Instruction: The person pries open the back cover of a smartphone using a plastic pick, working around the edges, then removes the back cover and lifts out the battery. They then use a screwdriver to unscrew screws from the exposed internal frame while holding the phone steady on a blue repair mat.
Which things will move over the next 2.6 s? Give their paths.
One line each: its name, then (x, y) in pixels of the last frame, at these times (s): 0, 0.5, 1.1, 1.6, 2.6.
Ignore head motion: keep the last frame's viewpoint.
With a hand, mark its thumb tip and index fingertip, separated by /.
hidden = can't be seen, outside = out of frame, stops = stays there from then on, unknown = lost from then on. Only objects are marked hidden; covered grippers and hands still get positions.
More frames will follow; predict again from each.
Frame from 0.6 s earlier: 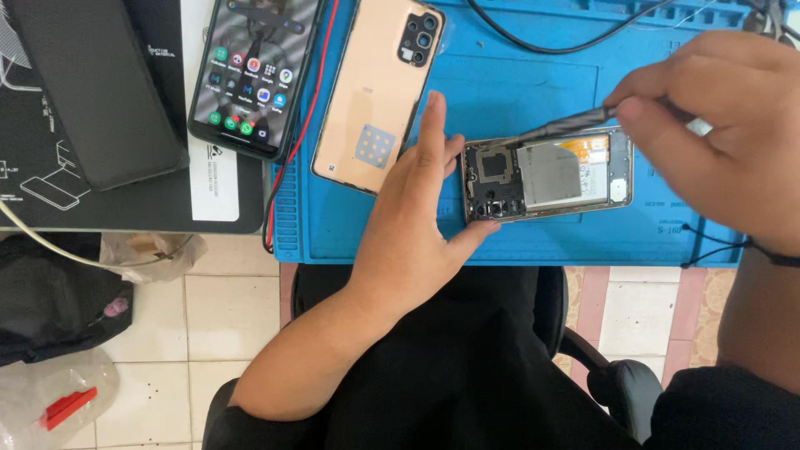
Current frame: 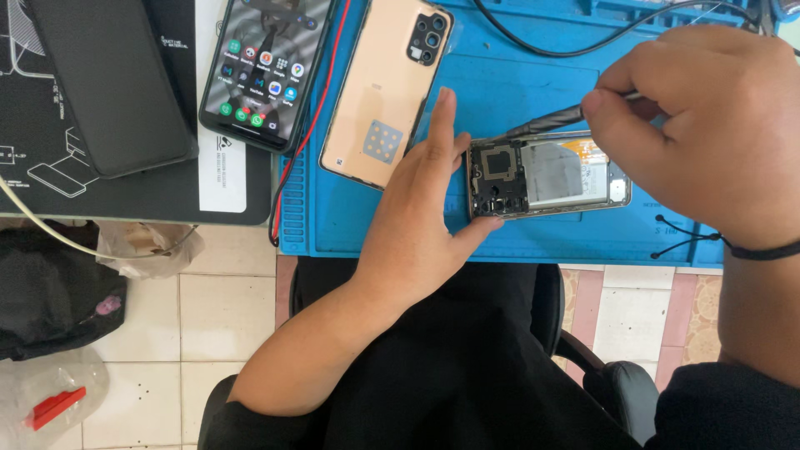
dark metal precision screwdriver: (565, 117) (554, 118) (554, 118) (550, 119) (534, 127)
right hand: (591, 95)/(610, 94) (584, 95)/(602, 100) (579, 95)/(599, 99) (578, 104)/(600, 104) (562, 117)/(585, 115)

